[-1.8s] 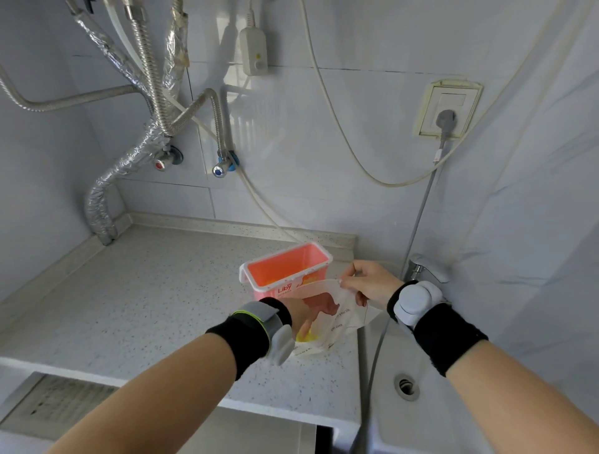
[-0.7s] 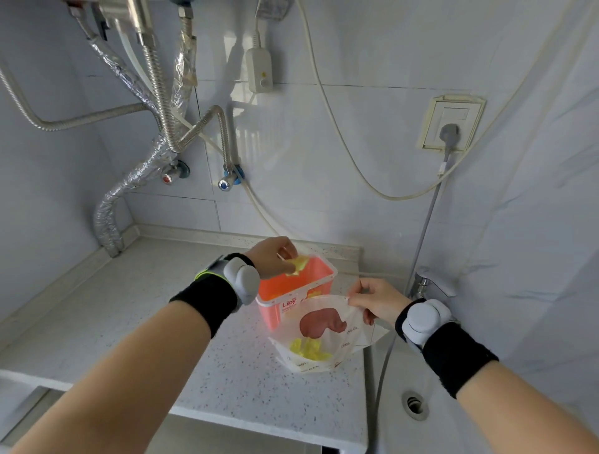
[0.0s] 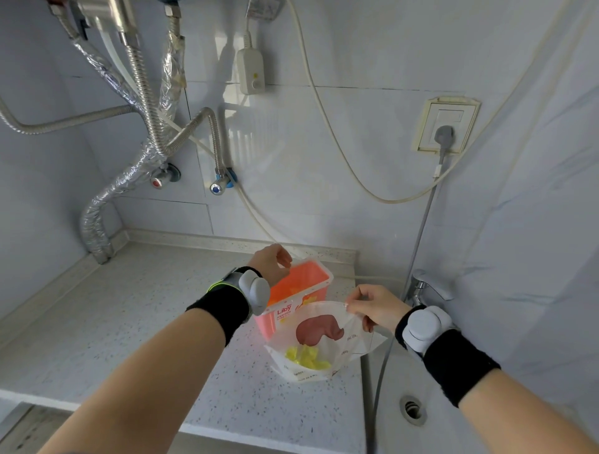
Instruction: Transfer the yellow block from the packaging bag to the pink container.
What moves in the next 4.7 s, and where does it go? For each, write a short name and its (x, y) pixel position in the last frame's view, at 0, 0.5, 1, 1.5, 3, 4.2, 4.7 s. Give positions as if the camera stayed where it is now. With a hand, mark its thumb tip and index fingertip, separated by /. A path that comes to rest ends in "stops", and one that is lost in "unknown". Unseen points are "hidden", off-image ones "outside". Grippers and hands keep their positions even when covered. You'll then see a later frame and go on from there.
translucent printed packaging bag: (318, 340) (332, 335) (335, 344) (315, 343) (323, 338) (306, 348) (302, 347)
small yellow block: hidden (318, 354) (311, 363) (299, 280) hidden hidden hidden
small yellow block: hidden hidden hidden (295, 360) (294, 357) (272, 286) (271, 287)
left hand: (288, 269)/(290, 263) (318, 357)/(331, 342) (319, 362)/(324, 350) (301, 277)/(300, 269) (293, 353)/(296, 352) (273, 286)/(269, 273) (274, 285)/(266, 274)
right hand: (348, 308)/(351, 307) (342, 307)/(346, 306) (346, 314)/(349, 313) (346, 313)/(349, 313) (338, 307)/(342, 308) (344, 319)/(350, 321) (345, 322)/(331, 308)

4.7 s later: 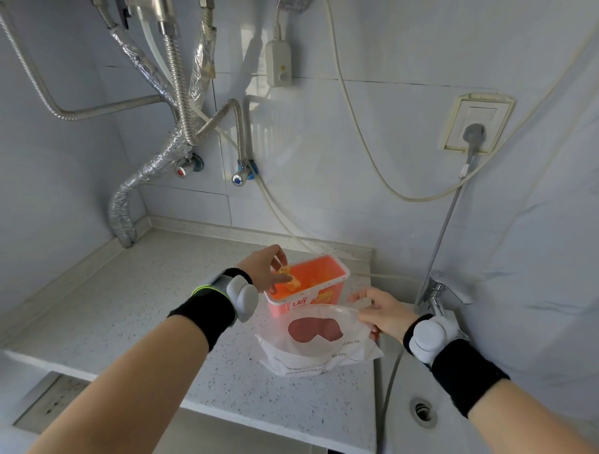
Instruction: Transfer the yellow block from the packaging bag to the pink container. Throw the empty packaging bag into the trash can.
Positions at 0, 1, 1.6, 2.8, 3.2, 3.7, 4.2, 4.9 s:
translucent printed packaging bag: (316, 340) (312, 345) (315, 337) (329, 252) (323, 227) (314, 221) (292, 229) (301, 249)
small yellow block: (289, 279) (312, 278) hidden hidden hidden hidden hidden hidden
left hand: (291, 277)/(284, 266) (310, 275)/(317, 270) (287, 287)/(300, 286) (316, 200)/(319, 153) (303, 206)/(297, 168) (303, 254)/(272, 161) (290, 256)/(259, 149) (292, 242)/(281, 196)
right hand: (361, 318)/(348, 303) (354, 318)/(327, 293) (354, 306)/(340, 290) (367, 162)/(357, 177) (351, 198)/(349, 210) (340, 189)/(353, 194) (357, 203)/(367, 244) (326, 218)/(333, 236)

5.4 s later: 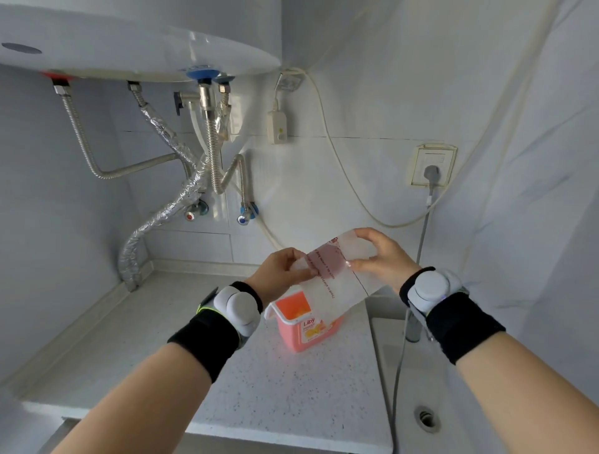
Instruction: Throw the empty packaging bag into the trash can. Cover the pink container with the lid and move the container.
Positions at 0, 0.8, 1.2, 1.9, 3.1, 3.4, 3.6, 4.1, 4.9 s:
translucent printed packaging bag: (335, 273) (542, 367) outside outside outside outside hidden hidden hidden
pink plastic container: (306, 324) (306, 324) (306, 324) (306, 324) (306, 324) (306, 324) (306, 324) (306, 324) (320, 330)
translucent white container lid: hidden hidden hidden hidden hidden hidden hidden (278, 311) (315, 300)
left hand: (315, 274)/(310, 266) (441, 343)/(436, 295) outside outside outside (578, 413)/outside (475, 348)/(494, 349) (271, 289)/(270, 290) (283, 321)/(285, 319)
right hand: (345, 264)/(346, 238) (484, 348)/(470, 340) outside outside outside outside (526, 346)/(534, 358) (351, 274)/(349, 276) (353, 293)/(357, 309)

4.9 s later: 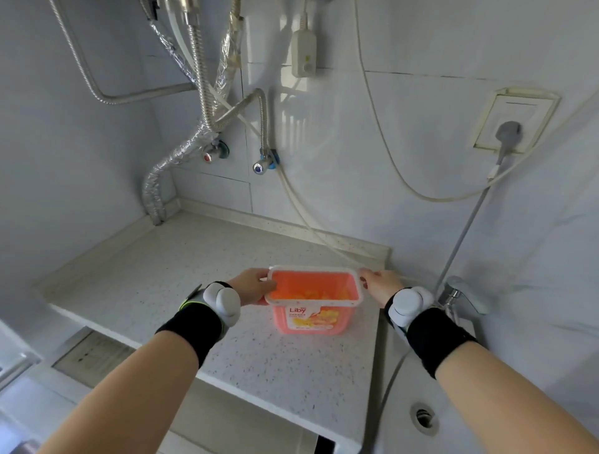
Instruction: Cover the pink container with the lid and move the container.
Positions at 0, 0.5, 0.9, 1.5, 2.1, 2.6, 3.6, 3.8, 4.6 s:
pink plastic container: (314, 302) (313, 319) (313, 319) (313, 319) (313, 319) (313, 319) (314, 323) (315, 321) (263, 280)
translucent white container lid: (314, 270) (319, 260) (317, 294) (319, 298) (311, 295) (312, 296) (318, 298) (316, 296) (260, 259)
left hand: (275, 285)/(280, 282) (265, 249)/(275, 250) (296, 263)/(294, 260) (313, 291)/(300, 263) (309, 332)/(302, 268) (309, 322)/(302, 269) (308, 320)/(311, 280) (302, 301)/(280, 264) (259, 262)/(240, 269)
right hand: (362, 271)/(365, 289) (378, 247)/(364, 262) (351, 280)/(358, 282) (341, 275)/(351, 263) (306, 324)/(321, 274) (309, 322)/(320, 275) (332, 329)/(347, 279) (349, 293)/(355, 285) (292, 258)/(290, 276)

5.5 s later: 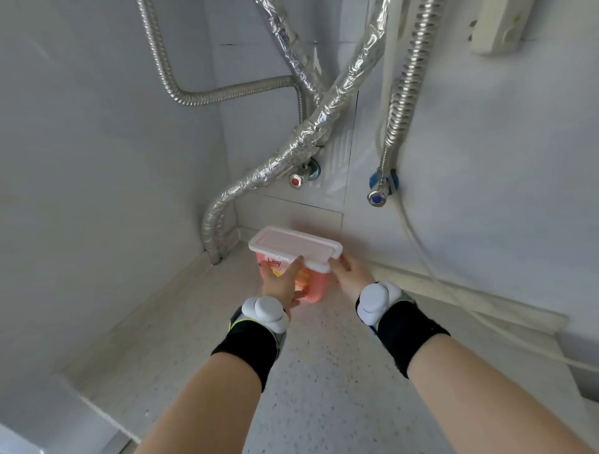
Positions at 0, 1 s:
pink plastic container: (295, 271) (300, 253)
translucent white container lid: (296, 246) (301, 230)
left hand: (303, 257)/(276, 253) (312, 239)/(285, 240)
right hand: (328, 259)/(326, 264) (330, 247)/(339, 229)

